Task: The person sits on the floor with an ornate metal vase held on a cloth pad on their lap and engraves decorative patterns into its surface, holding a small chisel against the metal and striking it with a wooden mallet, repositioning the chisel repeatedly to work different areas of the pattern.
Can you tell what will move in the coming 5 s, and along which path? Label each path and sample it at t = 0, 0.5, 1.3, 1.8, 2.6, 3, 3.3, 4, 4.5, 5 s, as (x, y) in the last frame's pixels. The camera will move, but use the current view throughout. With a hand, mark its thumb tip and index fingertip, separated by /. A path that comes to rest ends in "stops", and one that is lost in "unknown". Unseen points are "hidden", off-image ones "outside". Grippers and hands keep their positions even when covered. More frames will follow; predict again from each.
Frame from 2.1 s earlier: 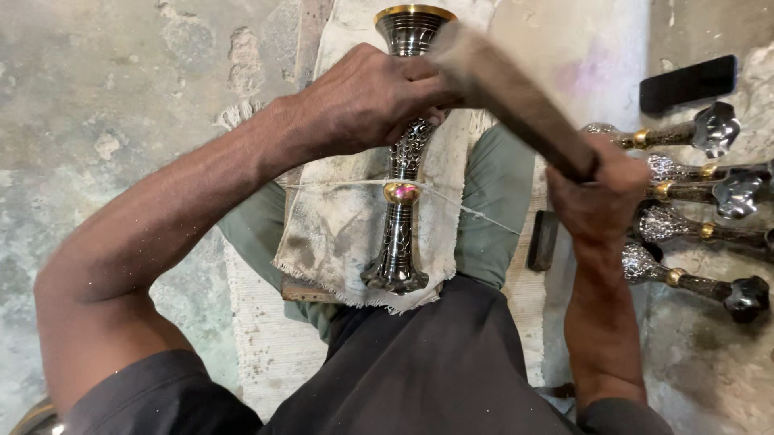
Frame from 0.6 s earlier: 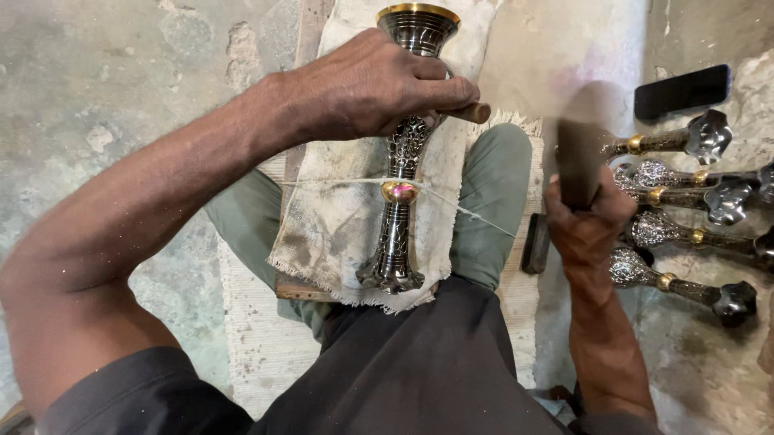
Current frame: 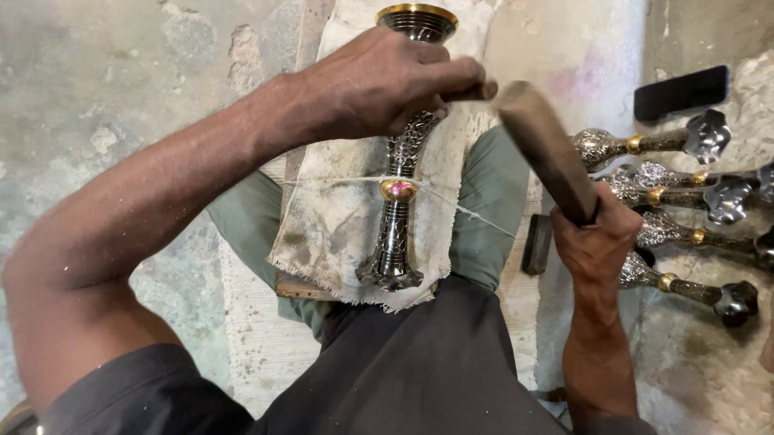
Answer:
wooden mallet stick: (549, 155) (548, 140) (629, 128) (577, 131) (593, 154) (615, 144) (646, 134) (378, 310) (554, 124) (607, 79)
small chisel: (472, 92) (477, 83) (468, 62) (473, 77) (485, 81) (504, 70) (514, 72) (395, 40) (447, 88) (433, 88)
large engraved metal vase: (402, 161) (402, 161) (402, 161) (402, 161) (402, 161) (402, 161) (402, 161) (411, 136) stops
left hand: (440, 96)/(485, 83) (444, 85)/(487, 66) (432, 66)/(474, 43) (441, 78)/(480, 58) (460, 98)/(493, 68) (477, 85)/(511, 54) (481, 69)/(517, 50) (409, 72)/(392, 37) (435, 108)/(456, 75) (432, 116)/(438, 71)
right hand: (559, 196)/(575, 202) (548, 180)/(563, 178) (549, 162)/(560, 169) (542, 173)/(552, 167) (536, 197)/(549, 190) (570, 176)/(583, 173) (560, 181)/(565, 182) (422, 276)/(427, 258) (496, 209)/(496, 197) (579, 145)/(603, 149)

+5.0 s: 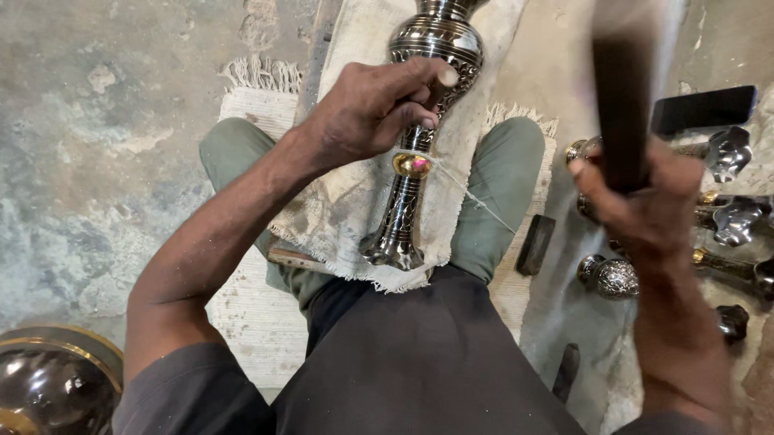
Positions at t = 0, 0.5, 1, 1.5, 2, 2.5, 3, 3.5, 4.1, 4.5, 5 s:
wooden mallet stick: (623, 97) (679, 73) (502, 79) (549, 56) (517, 92) (551, 98) (505, 98) (514, 97) (500, 102) (506, 104) (549, 120)
small chisel: (438, 89) (441, 85) (423, 90) (413, 77) (401, 88) (418, 76) (427, 90) (416, 90) (397, 97) (399, 101) (416, 99)
left hand: (434, 119)/(445, 73) (431, 112)/(450, 66) (424, 108)/(430, 83) (406, 104)/(423, 66) (395, 91)/(417, 76) (409, 103)/(423, 58) (405, 108)/(432, 69) (397, 105)/(434, 61) (377, 100)/(418, 81) (386, 100)/(416, 84) (387, 104)/(426, 75)
right hand: (585, 163)/(609, 169) (590, 125)/(599, 115) (571, 103)/(592, 106) (568, 98)/(592, 99) (579, 124)/(601, 127) (562, 144)/(594, 158) (544, 159)/(565, 149) (532, 142)/(547, 143) (542, 138)/(564, 147) (554, 141)/(569, 158) (554, 151)/(570, 165)

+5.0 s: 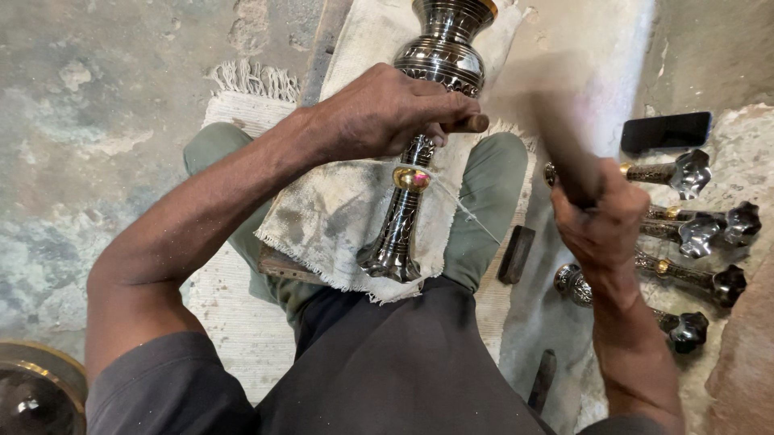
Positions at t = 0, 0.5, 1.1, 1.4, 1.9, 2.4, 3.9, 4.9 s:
wooden mallet stick: (564, 145) (573, 136) (530, 139) (547, 126) (653, 154) (542, 132) (527, 133) (528, 154)
small chisel: (466, 124) (492, 117) (484, 116) (492, 122) (489, 123) (475, 126) (487, 128) (498, 130)
left hand: (438, 126)/(479, 106) (469, 133)/(508, 105) (468, 136)/(497, 106) (476, 126)/(509, 105) (468, 138)/(496, 111) (456, 133)/(501, 101) (463, 132)/(499, 112) (474, 139)/(506, 115)
right hand: (567, 171)/(580, 183) (554, 186)/(573, 178) (546, 199)/(568, 192) (554, 197)/(572, 190) (561, 185)/(572, 194) (557, 177)/(567, 187) (551, 193)/(569, 191) (540, 205)/(557, 194)

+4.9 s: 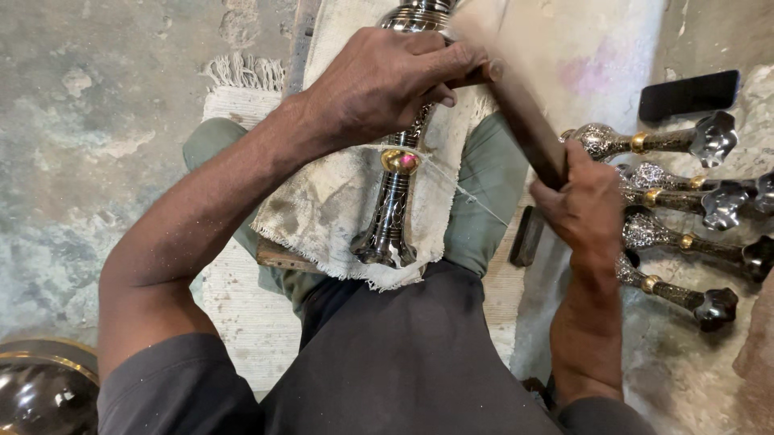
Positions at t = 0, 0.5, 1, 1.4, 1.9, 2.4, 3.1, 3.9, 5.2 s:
wooden mallet stick: (522, 115) (541, 90) (633, 78) (603, 85) (554, 103) (522, 109) (521, 126) (552, 145) (574, 155)
small chisel: (476, 76) (470, 75) (468, 76) (469, 77) (471, 81) (477, 75) (490, 89) (492, 98) (493, 106)
left hand: (452, 90)/(483, 57) (452, 91)/(479, 59) (443, 92)/(471, 58) (449, 82)/(477, 57) (448, 79)/(481, 60) (455, 90)/(484, 57) (465, 97)/(486, 81) (466, 103)/(501, 88) (468, 101)/(500, 96)
right hand: (537, 169)/(555, 156) (550, 146)/(570, 137) (555, 136)/(574, 115) (555, 131)/(574, 107) (559, 145)/(581, 124) (538, 162)/(557, 135) (504, 193)/(527, 177) (551, 190)/(565, 196) (534, 193)/(551, 195)

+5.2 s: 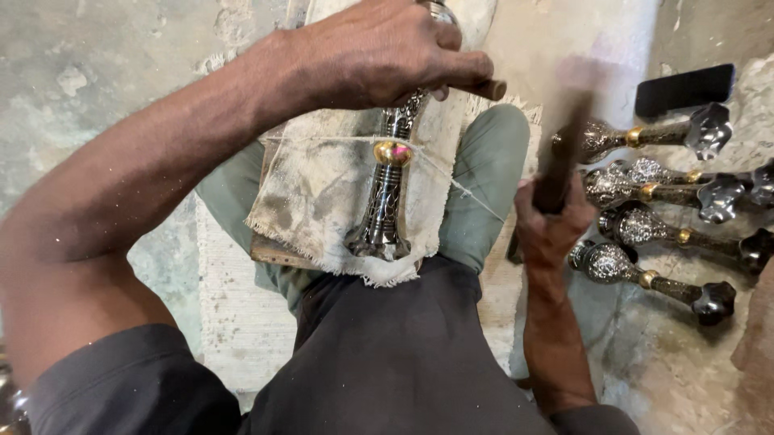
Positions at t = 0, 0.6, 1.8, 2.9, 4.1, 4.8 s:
wooden mallet stick: (566, 143) (573, 163) (606, 156) (622, 152) (632, 160) (585, 212)
small chisel: (481, 87) (492, 71) (501, 72) (502, 81) (519, 59) outside
large engraved metal vase: (398, 123) (398, 123) (398, 123) (398, 123) (398, 123) (410, 113)
left hand: (456, 82)/(488, 77) (461, 72)/(502, 58) (468, 71)/(501, 51) (475, 79)/(507, 55) (484, 57)/(523, 38) (474, 20)/outside
right hand: (528, 182)/(544, 183) (536, 182)/(553, 181) (530, 184)/(545, 185) (519, 188)/(532, 187) (515, 193)/(530, 188) (506, 199)/(524, 193)

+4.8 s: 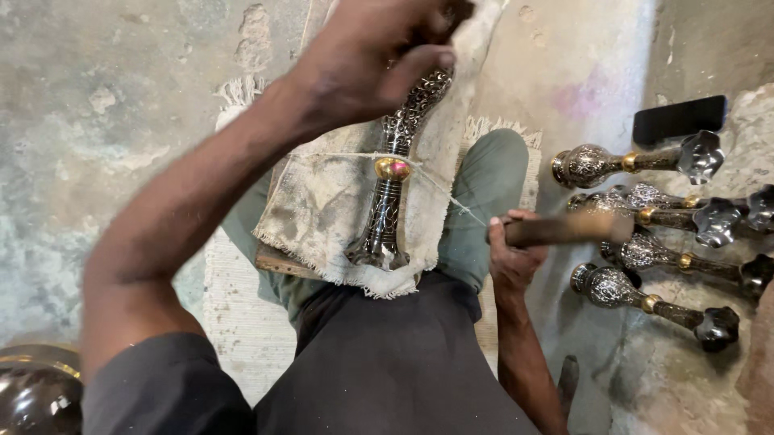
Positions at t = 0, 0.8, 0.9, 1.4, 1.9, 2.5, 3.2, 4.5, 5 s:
wooden mallet stick: (566, 230) (594, 82) (612, 66) (513, 59) (527, 45) (508, 36) (471, 93) (471, 190) (583, 93)
small chisel: (455, 17) (400, 91) (404, 89) (395, 80) (392, 80) (387, 85) (385, 94) (433, 83) (400, 74)
left hand: (447, 58)/(447, 38) (396, 118)/(407, 71) (399, 121)/(408, 75) (392, 113)/(403, 64) (388, 111)/(396, 62) (379, 116)/(397, 76) (377, 120)/(388, 89) (432, 97)/(447, 68) (408, 91)/(409, 48)
right hand: (493, 217)/(509, 211) (521, 179)/(536, 162) (524, 161)/(548, 127) (534, 114)/(553, 91) (510, 119)/(532, 81) (501, 108)/(519, 50) (530, 139)/(521, 96) (427, 246)/(439, 230) (535, 159)/(575, 125)

